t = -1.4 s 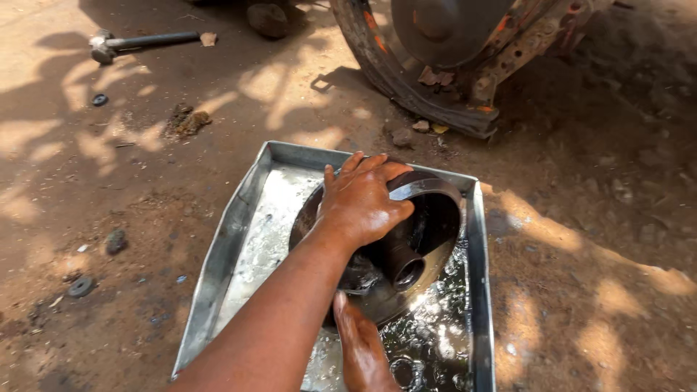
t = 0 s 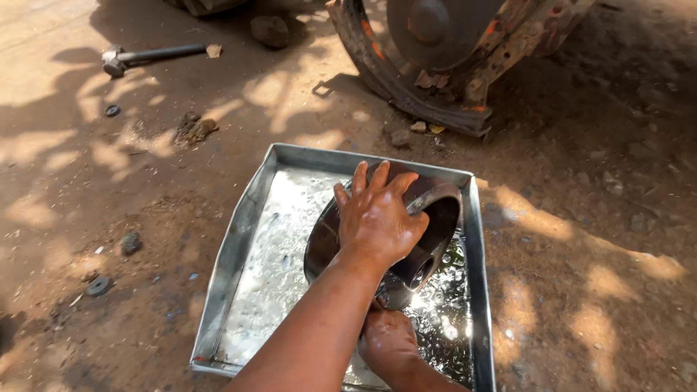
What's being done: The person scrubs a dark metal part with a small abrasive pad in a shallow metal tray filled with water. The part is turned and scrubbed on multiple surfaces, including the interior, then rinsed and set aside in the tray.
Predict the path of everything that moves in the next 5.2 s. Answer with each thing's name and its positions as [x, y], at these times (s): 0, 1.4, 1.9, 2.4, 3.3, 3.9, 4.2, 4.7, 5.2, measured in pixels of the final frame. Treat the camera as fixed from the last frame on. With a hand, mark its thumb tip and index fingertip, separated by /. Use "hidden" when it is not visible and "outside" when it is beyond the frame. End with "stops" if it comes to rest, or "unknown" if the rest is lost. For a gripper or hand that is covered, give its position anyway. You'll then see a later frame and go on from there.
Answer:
dark round metal drum with central tube: [383, 242] [347, 260] [346, 255] [346, 258] [346, 256] [348, 251] [348, 248] [342, 260] [341, 262]
small dark abrasive scrub pad: [377, 305] [304, 340] [314, 333] [312, 337] [336, 316] [350, 304] [354, 332] [433, 339] [442, 341]
left hand: [423, 221]/[407, 172] [378, 213]/[366, 179] [385, 201]/[366, 170] [379, 202]/[364, 173] [384, 210]/[370, 179] [398, 213]/[379, 180] [392, 214]/[377, 183] [381, 207]/[360, 174] [380, 208]/[362, 177]
right hand: [357, 330]/[357, 310] [291, 358]/[314, 314] [296, 346]/[318, 311] [319, 377]/[331, 319] [415, 303]/[397, 279] [342, 317]/[357, 292] [358, 309]/[349, 307] [436, 295]/[428, 303] [457, 276]/[452, 315]

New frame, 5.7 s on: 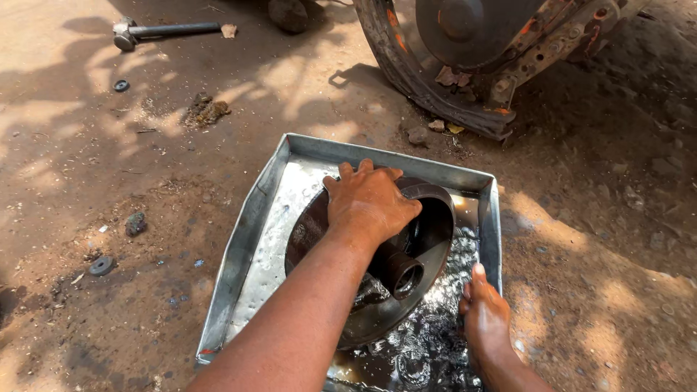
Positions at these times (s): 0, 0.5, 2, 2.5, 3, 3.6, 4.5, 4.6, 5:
small dark abrasive scrub pad: [462, 318] hidden hidden hidden hidden [450, 333] [440, 328] [428, 328] [436, 348]
left hand: [419, 210]/[400, 178] [420, 209]/[400, 175] [432, 219]/[416, 180] [430, 216]/[409, 178] [428, 213]/[407, 180] [423, 212]/[404, 181] stops
right hand: [479, 266]/[468, 295] [419, 292]/[421, 258] [365, 337]/[368, 315] [398, 321]/[414, 314] [364, 290]/[357, 315] [456, 307]/[446, 318] [445, 355]/[430, 327] [442, 357]/[425, 329] [438, 369]/[427, 330]

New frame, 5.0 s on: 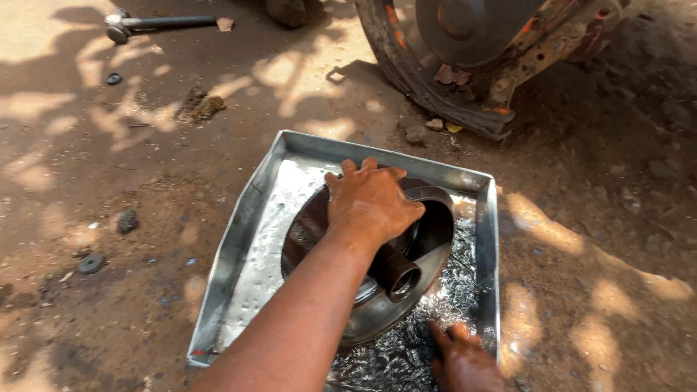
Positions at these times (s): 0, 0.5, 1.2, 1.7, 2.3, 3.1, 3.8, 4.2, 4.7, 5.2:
dark round metal drum with central tube: [368, 259] [370, 260] [376, 262] [374, 263] [380, 260] [383, 259] [383, 256] [383, 250] [402, 262] [378, 262]
small dark abrasive scrub pad: [435, 346] [420, 343] [451, 342] [455, 355] [466, 342] [395, 320] hidden hidden hidden [427, 312]
left hand: [421, 213]/[400, 179] [426, 212]/[405, 177] [428, 214]/[409, 180] [429, 214]/[408, 177] [439, 221]/[421, 185] [444, 217]/[423, 183] [436, 218]/[421, 182] [452, 219]/[422, 181] [400, 261]/[389, 195] [414, 218]/[406, 186]
right hand: [436, 368]/[426, 328] [418, 351]/[427, 321] [451, 303]/[431, 313] [452, 323]/[444, 321] [474, 292]/[476, 327] [386, 328]/[403, 299] [379, 343]/[408, 286] [355, 354]/[379, 325] [320, 319]/[339, 294] [396, 284]/[408, 281]

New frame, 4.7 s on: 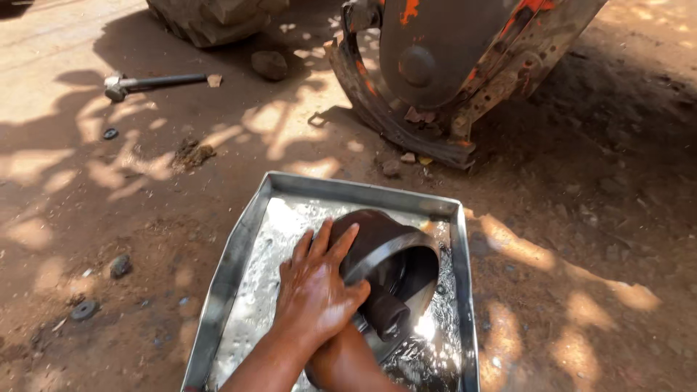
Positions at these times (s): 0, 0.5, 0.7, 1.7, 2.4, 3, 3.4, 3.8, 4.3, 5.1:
dark round metal drum with central tube: [368, 285] [349, 287] [344, 291] [351, 293] [355, 281] [352, 272] [355, 267] [360, 273] [363, 277] [364, 294]
small dark abrasive scrub pad: hidden [404, 333] [405, 340] [411, 372] hidden hidden hidden hidden hidden hidden
left hand: [366, 285]/[354, 223] [378, 244]/[371, 214] [375, 238]/[365, 204] [388, 241]/[370, 208] [399, 219]/[372, 210] [395, 219]/[376, 210] [393, 220]/[376, 210] [396, 223]/[377, 213] [409, 224]/[390, 211] [411, 220]/[391, 207]
right hand: [297, 349]/[316, 322] [371, 308]/[384, 304] [362, 339]/[369, 334] [413, 380]/[409, 355] [353, 273]/[351, 256] [350, 262]/[356, 242] [353, 266]/[359, 256] [378, 298]/[382, 298] [327, 327]/[329, 310] [318, 338]/[325, 315]

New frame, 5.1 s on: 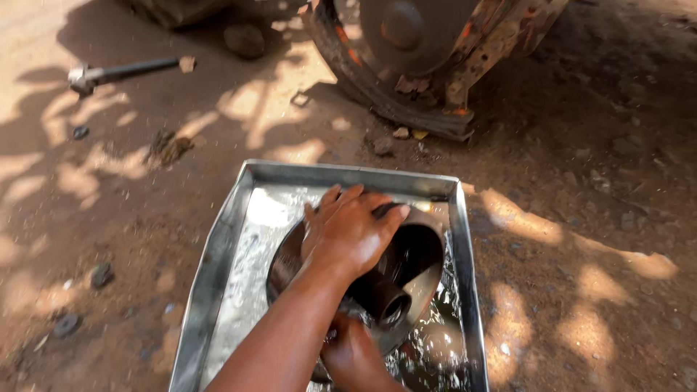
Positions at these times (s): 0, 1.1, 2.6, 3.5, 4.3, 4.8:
dark round metal drum with central tube: [356, 290] [345, 282] [343, 269] [341, 284] [358, 266] [358, 277]
left hand: [403, 206]/[382, 192] [383, 207]/[365, 195] [379, 189]/[358, 182] [380, 200]/[363, 189] [411, 211]/[389, 196] [410, 203]/[388, 190]
right hand: [313, 334]/[320, 308] [356, 242]/[367, 225] [336, 247]/[344, 232] [362, 269]/[367, 246] [362, 339]/[358, 318] [324, 351]/[324, 334]

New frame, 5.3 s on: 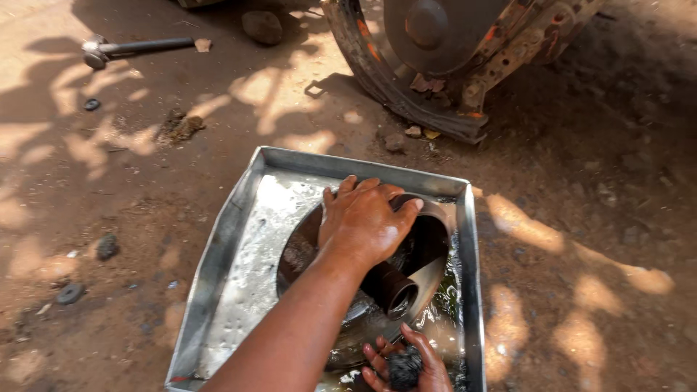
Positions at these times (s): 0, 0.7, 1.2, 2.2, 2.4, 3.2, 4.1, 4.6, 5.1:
small dark abrasive scrub pad: [404, 367] [452, 349] [440, 336] [387, 348] [377, 350] hidden [447, 372] [449, 358] [458, 340]
left hand: [420, 205]/[398, 193] [405, 203]/[383, 193] [405, 203]/[384, 193] [410, 208]/[390, 195] [410, 207]/[390, 194] [412, 209]/[391, 195] [403, 208]/[382, 197] [404, 209]/[382, 198] [409, 211]/[386, 199]
right hand: [410, 329]/[400, 333] [459, 294]/[454, 337] [445, 285]/[442, 316] [404, 305]/[409, 305] [380, 331]/[383, 319] [324, 330]/[340, 309] [446, 302]/[446, 341] [460, 299]/[461, 338] [462, 291]/[454, 323]

